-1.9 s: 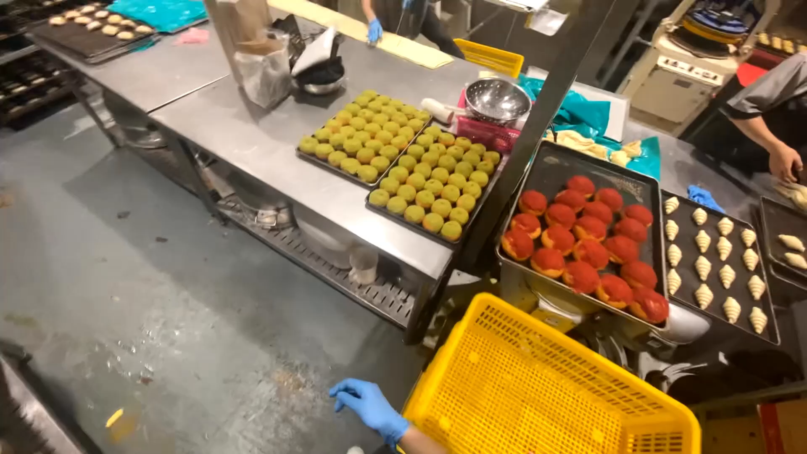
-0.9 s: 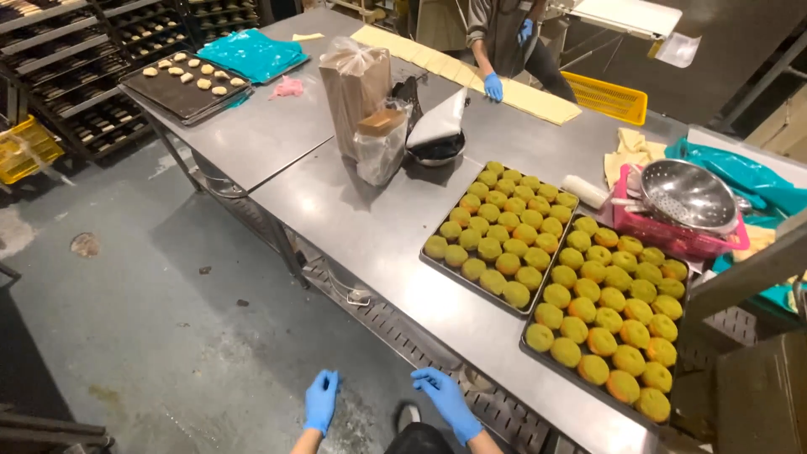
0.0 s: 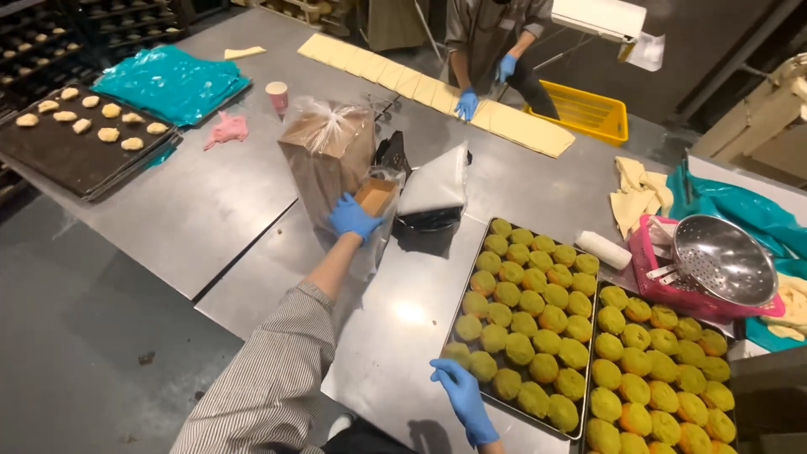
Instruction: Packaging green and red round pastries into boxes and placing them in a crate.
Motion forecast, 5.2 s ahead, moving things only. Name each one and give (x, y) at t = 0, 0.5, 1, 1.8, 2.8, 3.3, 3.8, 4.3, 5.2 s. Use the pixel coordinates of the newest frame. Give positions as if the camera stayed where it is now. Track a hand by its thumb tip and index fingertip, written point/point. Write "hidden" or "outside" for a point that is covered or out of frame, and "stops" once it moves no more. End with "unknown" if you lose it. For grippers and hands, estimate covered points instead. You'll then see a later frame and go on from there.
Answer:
brown cardboard box: (373, 197) (385, 244) (340, 310) (357, 340) (369, 356) (380, 364) (379, 364) (383, 344) (425, 379)
left hand: (382, 216)/(346, 192) (382, 288)/(354, 245) (350, 311)/(362, 308) (367, 334)/(360, 333) (369, 344)/(370, 339) (380, 352)/(382, 348) (371, 350)/(372, 349) (367, 326)/(379, 329) (416, 357)/(422, 366)
right hand: (439, 369)/(432, 360) (399, 271)/(404, 256) (353, 324)/(366, 298) (369, 359)/(369, 356) (380, 359)/(386, 357) (391, 368)/(395, 370) (397, 367)/(399, 371) (439, 324)/(448, 310) (433, 381)/(436, 385)

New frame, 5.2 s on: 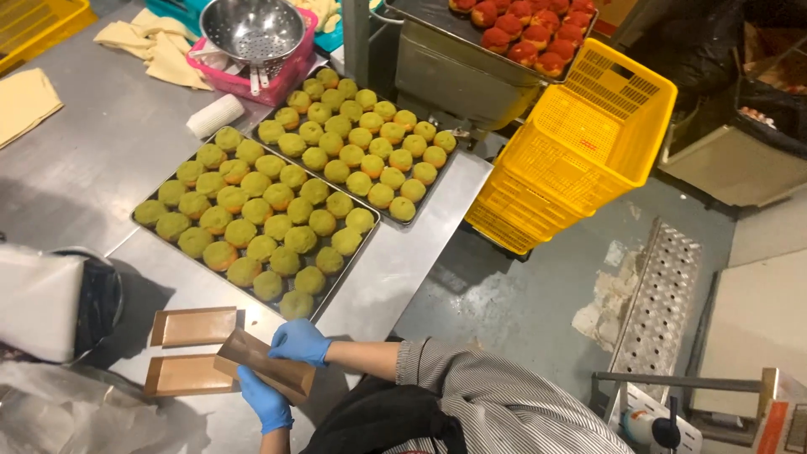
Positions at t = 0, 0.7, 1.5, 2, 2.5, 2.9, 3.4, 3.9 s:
brown cardboard box: (189, 375) (189, 375) (169, 369) (164, 374) (161, 357) stops
brown cardboard box: hidden (280, 376) (256, 378) stops
brown cardboard box: (265, 366) (263, 423) (221, 416) stops
left hand: (242, 369)/(257, 359) (236, 430)/(240, 423) (218, 378)/(215, 367) (209, 395)/(205, 392) (249, 358)/(241, 356) (356, 285)/(355, 277) (358, 258)/(344, 252) (366, 263)/(344, 253)
right hand: (270, 355)/(276, 350) (280, 358)/(285, 350) (236, 357)/(224, 361) (225, 372)/(220, 372) (296, 305)/(291, 300) (381, 242)/(376, 238) (363, 231)/(356, 228) (362, 241)/(360, 239)

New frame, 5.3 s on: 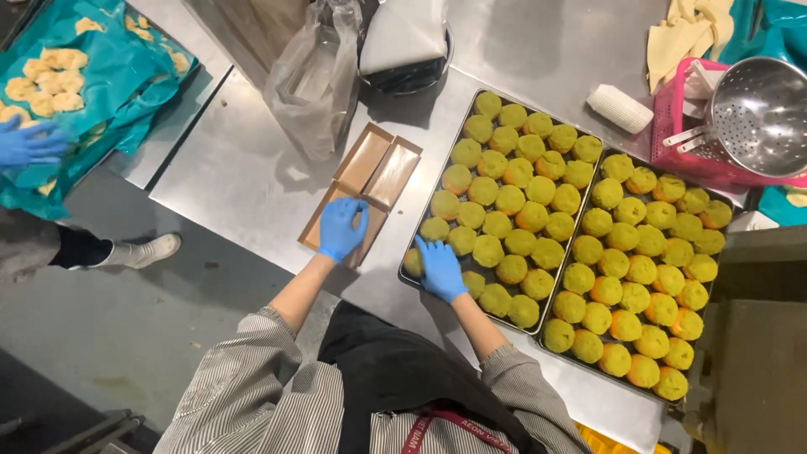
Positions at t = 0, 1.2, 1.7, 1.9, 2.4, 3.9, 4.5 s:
green round pastry: (415, 262) (394, 152) (402, 163) stops
red round pastry: hidden hidden hidden hidden outside (414, 187) (381, 184)
left hand: (366, 213)/(365, 209) (372, 217)/(378, 193) (382, 213)/(385, 190) (385, 218)/(391, 194) (380, 217)/(380, 201) (369, 229)/(372, 208) (366, 232)/(367, 209)
right hand: (423, 272)/(419, 237) (384, 163)/(408, 124) (540, 289)/(564, 280) (585, 342)/(614, 343) outside (404, 195)/(438, 158) (370, 192)/(401, 166)

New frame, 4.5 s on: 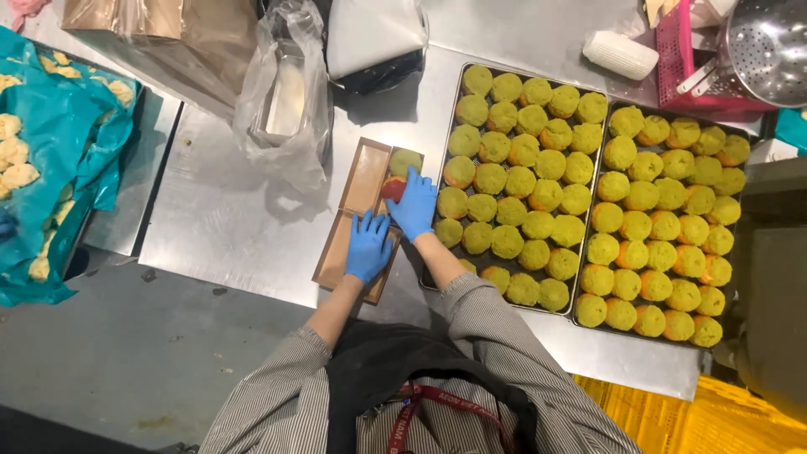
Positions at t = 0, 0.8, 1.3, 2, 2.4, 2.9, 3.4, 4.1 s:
brown cardboard box: (366, 175) (366, 175) (366, 175) (366, 175) (366, 175) (366, 175) (378, 179) (377, 198)
green round pastry: (496, 279) (494, 272) (484, 251) (402, 209) stops
green round pastry: (465, 269) (465, 269) (465, 269) (465, 269) (465, 269) (465, 269) (474, 272) (371, 173)
left hand: (391, 241)/(386, 218) (392, 221)/(390, 209) (391, 224)/(390, 221) (392, 231)/(390, 228) (396, 228)/(391, 224) (392, 228)/(389, 226) (364, 202)/(359, 183) (364, 211)/(361, 193)
right hand: (386, 201)/(412, 167) (492, 289)/(514, 253) (474, 266)/(502, 229) (394, 220)/(421, 182) (405, 224)/(423, 188) (428, 224)/(437, 195) (459, 276)/(499, 251) (368, 181)/(367, 140)

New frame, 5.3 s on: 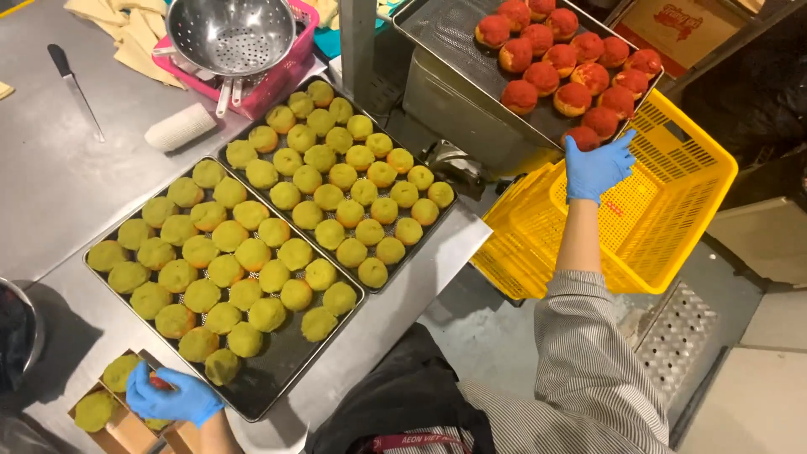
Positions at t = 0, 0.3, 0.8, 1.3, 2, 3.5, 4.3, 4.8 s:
brown cardboard box: (113, 429) (113, 429) (113, 429) (97, 439) (106, 451) (96, 449) outside outside
green round pastry: (222, 367) (222, 367) (222, 367) (222, 367) (222, 367) outside outside outside
green round pastry: (245, 339) (245, 339) (245, 339) (245, 339) (245, 339) (245, 339) (245, 339) (222, 348)
red round pastry: (581, 139) (577, 131) (412, 181) outside outside stops
left hand: (161, 374)/(145, 367) (171, 344)/(156, 338) outside outside outside outside outside outside
right hand: (564, 137)/(634, 129) (560, 134)/(622, 123) (399, 191)/(439, 147) outside/(46, 430) outside/(80, 451) outside outside (211, 380)/(187, 331)

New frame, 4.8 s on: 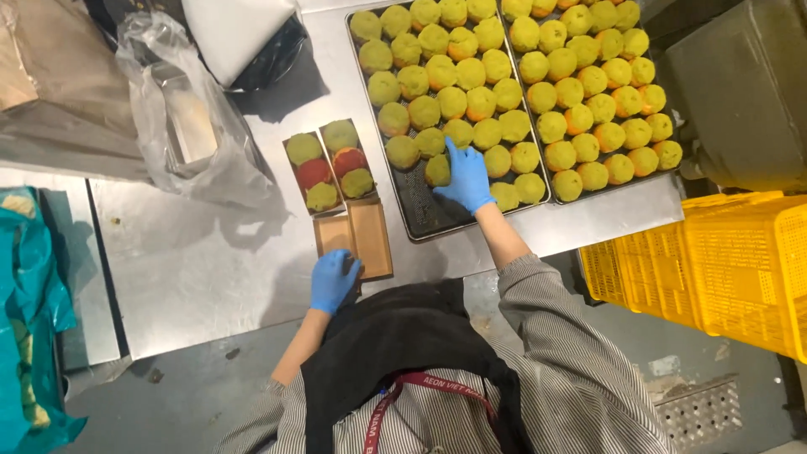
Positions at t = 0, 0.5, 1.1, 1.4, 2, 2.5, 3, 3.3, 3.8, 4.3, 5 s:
brown cardboard box: (369, 240) (369, 240) (369, 240) (369, 240) (369, 240) (369, 240) (350, 233) (344, 235) (347, 236) stops
brown cardboard box: (334, 242) (335, 241) (331, 245) (317, 241) stops
green round pastry: (439, 170) (375, 222) (347, 211) stops
green round pastry: (460, 172) (460, 172) (460, 172) (460, 172) (460, 172) (460, 172) (460, 172) (460, 172) (460, 172) (439, 170) (395, 219)
red round pastry: outside outside outside outside outside (701, 137) (352, 241) (341, 243) (350, 242) stops
left hand: (357, 262)/(347, 255) (360, 253)/(349, 257) (355, 255)/(345, 261) (404, 229)/(398, 236) (447, 205)/(443, 211) (375, 227)/(370, 225) (359, 266)/(357, 265) (356, 274)/(354, 275) (358, 271)/(357, 269) (343, 258)/(336, 253) (350, 259)/(342, 254)
right hand: (434, 187)/(451, 135) (375, 238)/(373, 188) (424, 211)/(429, 180) (711, 166)/(748, 149) outside (662, 149)/(755, 107) (353, 256)/(350, 210) (343, 256)/(342, 224) (360, 250)/(364, 219) (432, 188)/(449, 142) (396, 234)/(397, 194)

